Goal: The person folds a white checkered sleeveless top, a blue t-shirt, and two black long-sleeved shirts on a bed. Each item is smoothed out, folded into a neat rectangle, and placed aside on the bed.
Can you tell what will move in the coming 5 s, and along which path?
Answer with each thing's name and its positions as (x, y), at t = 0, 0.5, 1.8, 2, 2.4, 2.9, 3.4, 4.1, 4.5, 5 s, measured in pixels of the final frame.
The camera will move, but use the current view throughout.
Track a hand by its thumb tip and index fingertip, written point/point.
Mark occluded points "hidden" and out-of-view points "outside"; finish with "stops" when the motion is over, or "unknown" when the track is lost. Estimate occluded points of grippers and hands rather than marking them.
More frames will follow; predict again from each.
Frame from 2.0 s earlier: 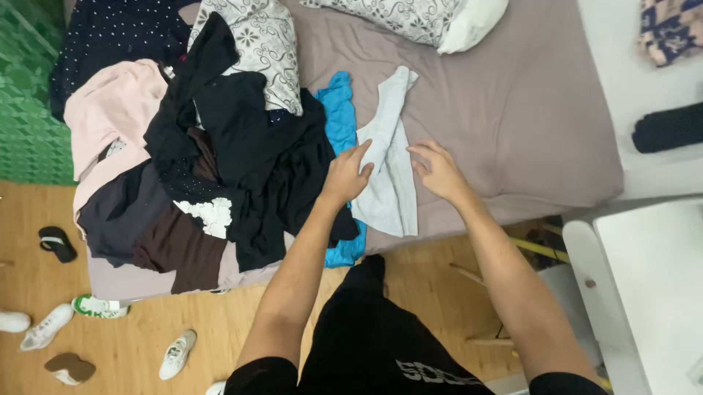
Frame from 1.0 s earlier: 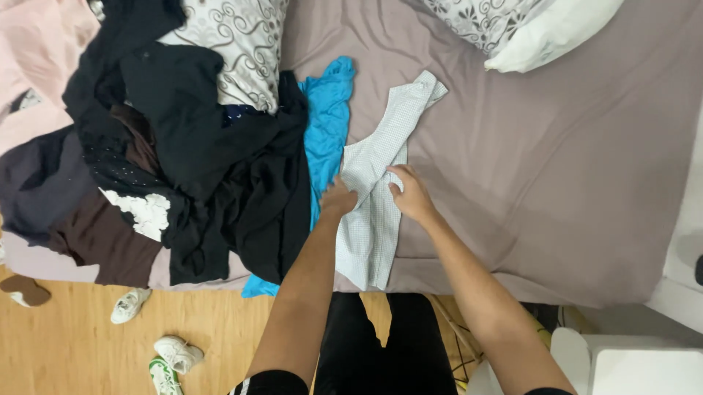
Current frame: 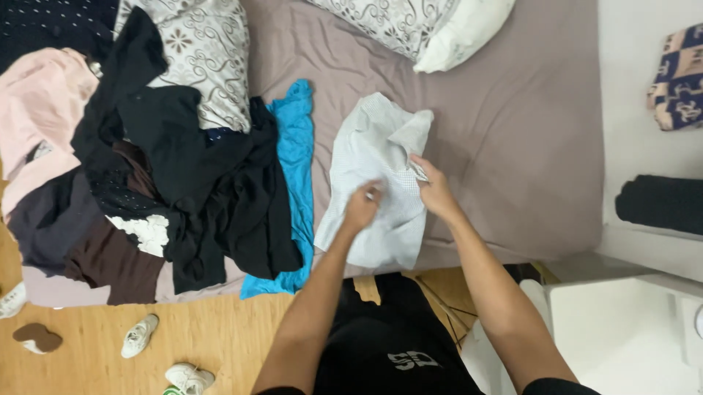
white checkered sleeveless top: (376, 179) (432, 235) (427, 263) (403, 260) (359, 235) (371, 239) (393, 309) (379, 174) (368, 144) (368, 144)
left hand: (378, 194)/(380, 183) (396, 195)/(383, 188) outside/(439, 388) (324, 332)/(339, 326) (215, 236)/(241, 221) (266, 250)/(257, 227) (219, 319)/(226, 307) (321, 96)/(319, 93) (319, 116)/(306, 97) (321, 198)/(302, 196)
right hand: (418, 179)/(410, 156) (501, 243)/(476, 222) (426, 204)/(421, 192) (479, 163)/(485, 161) (519, 181)/(503, 178) (499, 219)/(477, 206) (569, 301)/(553, 284) (447, 97)/(445, 93) (405, 113)/(401, 102) (338, 153)/(332, 144)

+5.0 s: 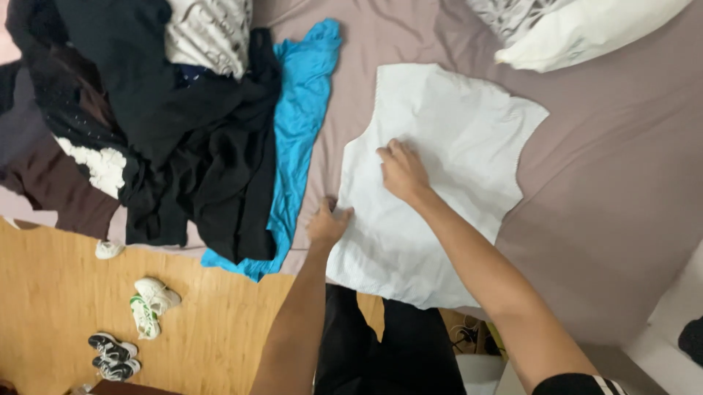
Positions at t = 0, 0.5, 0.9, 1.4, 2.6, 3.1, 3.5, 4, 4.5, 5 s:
white checkered sleeveless top: (431, 181) (444, 187) (477, 198) (483, 195) (472, 210) (472, 210) (459, 206) (438, 203) (435, 200) (440, 205)
left hand: (350, 210)/(328, 198) (357, 238)/(355, 226) (414, 281)/(429, 248) (416, 229)/(414, 203) (436, 205)/(441, 180) (499, 249)/(488, 225) (493, 245)/(479, 197) (429, 202)/(423, 191) (421, 201)/(417, 190) (394, 256)/(375, 233)
right hand: (385, 166)/(381, 150) (359, 195)/(360, 168) (438, 212)/(428, 190) (431, 167)/(428, 155) (503, 213)/(528, 200) (464, 283)/(470, 272) (434, 304)/(451, 281) (397, 308)/(411, 273) (468, 155)/(475, 132) (453, 246)/(472, 228)

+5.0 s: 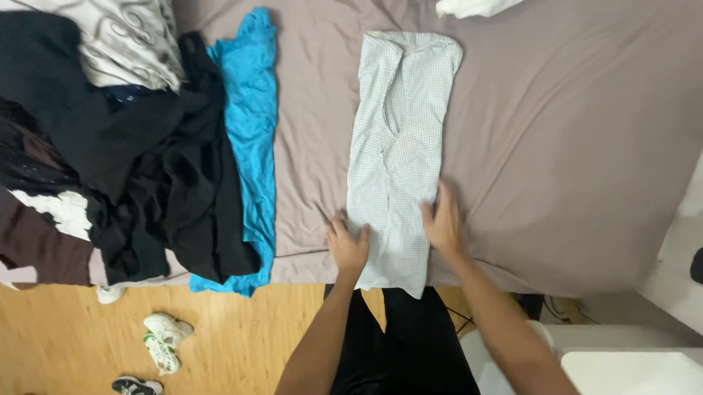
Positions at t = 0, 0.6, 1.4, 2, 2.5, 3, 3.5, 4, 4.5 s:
white checkered sleeveless top: (398, 162) (411, 176) (398, 120) (398, 116) (403, 142) (404, 183) (386, 145) stops
left hand: (365, 228)/(338, 209) (368, 273)/(356, 255) (356, 164)/(347, 149) (360, 187)/(342, 189) (367, 225)/(367, 242) (367, 234)/(367, 249) (368, 133)/(343, 108) (376, 143)/(371, 115) (333, 173)/(322, 161)
right hand: (421, 203)/(438, 179) (426, 280)/(425, 266) (441, 149)/(440, 154) (430, 173)/(449, 161) (437, 222)/(441, 206) (450, 262)/(429, 234) (422, 121)/(429, 100) (381, 145)/(382, 115) (374, 206)/(364, 167)

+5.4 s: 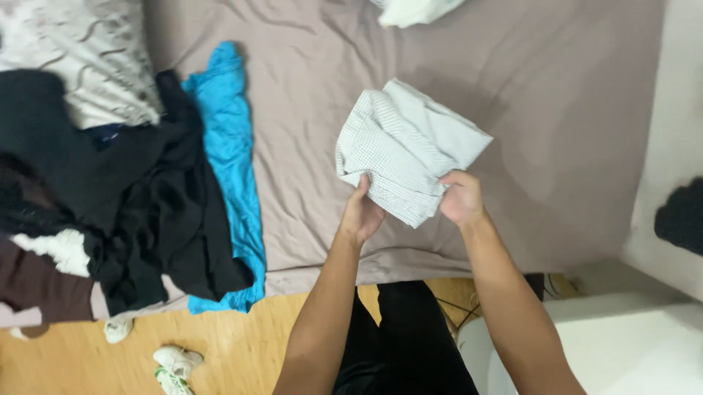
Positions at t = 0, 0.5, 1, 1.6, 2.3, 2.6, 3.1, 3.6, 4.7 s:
white checkered sleeveless top: (409, 150) (494, 92) (511, 84) stops
blue t-shirt: (231, 176) (231, 176) (231, 176) (231, 176) (239, 201) (265, 273) (310, 312) outside hidden
left hand: (362, 174)/(382, 168) (464, 94)/(456, 87) (431, 144)/(416, 125) (274, 224)/(260, 211) (224, 239)/(190, 222) (231, 223)/(232, 204) (276, 277)/(291, 253) outside unknown
right hand: (444, 178)/(424, 155) (528, 126)/(539, 121) (495, 142)/(523, 136) (310, 191)/(305, 183) (267, 194)/(258, 173) (313, 274)/(295, 253) (393, 303)/(381, 296) outside/(397, 349) unknown

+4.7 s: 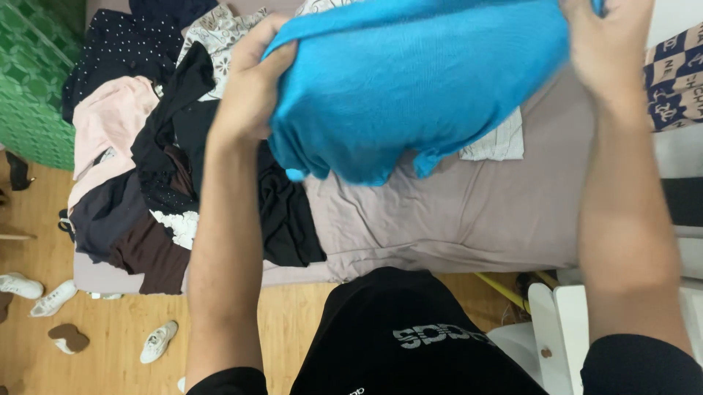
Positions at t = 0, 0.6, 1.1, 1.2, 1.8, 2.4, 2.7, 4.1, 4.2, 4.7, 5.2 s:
blue t-shirt: (412, 82) (361, 89) (382, 136) (386, 126) (380, 131) (424, 105) (394, 137) (390, 112) (402, 136) (422, 173) (392, 145)
left hand: (295, 42)/(305, 40) outside (394, 182)/(389, 152) (382, 156)/(383, 147) (380, 99)/(383, 106) (371, 173)/(366, 154) (315, 106)/(324, 110) (246, 101)/(241, 92) (278, 133)/(282, 128) (286, 163)/(295, 167) (277, 54)/(272, 59)
right hand: (568, 2)/(573, 19) (394, 164)/(398, 165) (415, 104)/(398, 107) (431, 86)/(416, 75) (403, 121)/(397, 114) (532, 38)/(507, 40) (536, 65)/(535, 74) (540, 60)/(549, 49) (523, 85)/(520, 86) (572, 151)/(563, 150) unknown

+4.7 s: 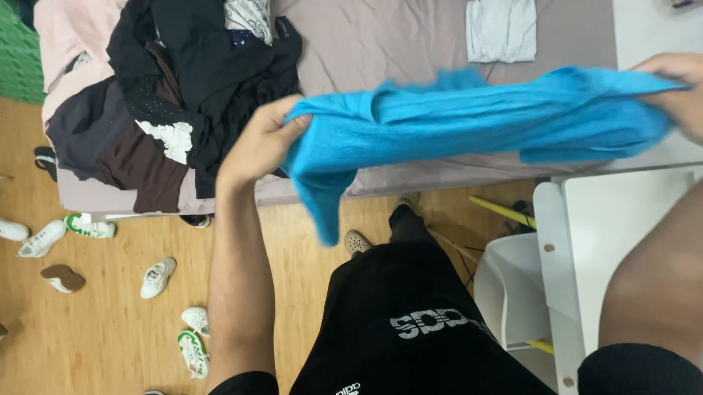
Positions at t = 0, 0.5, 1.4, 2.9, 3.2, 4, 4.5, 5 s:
blue t-shirt: (461, 121) (437, 82) (399, 62) (384, 63) (367, 66) (377, 68) (423, 80) (435, 87)
left hand: (311, 115)/(320, 120) outside (324, 13)/(320, 12) (302, 105)/(287, 108) (304, 110)/(302, 110) (314, 143)/(308, 143) (378, 146)/(373, 136) (393, 188)/(387, 181)

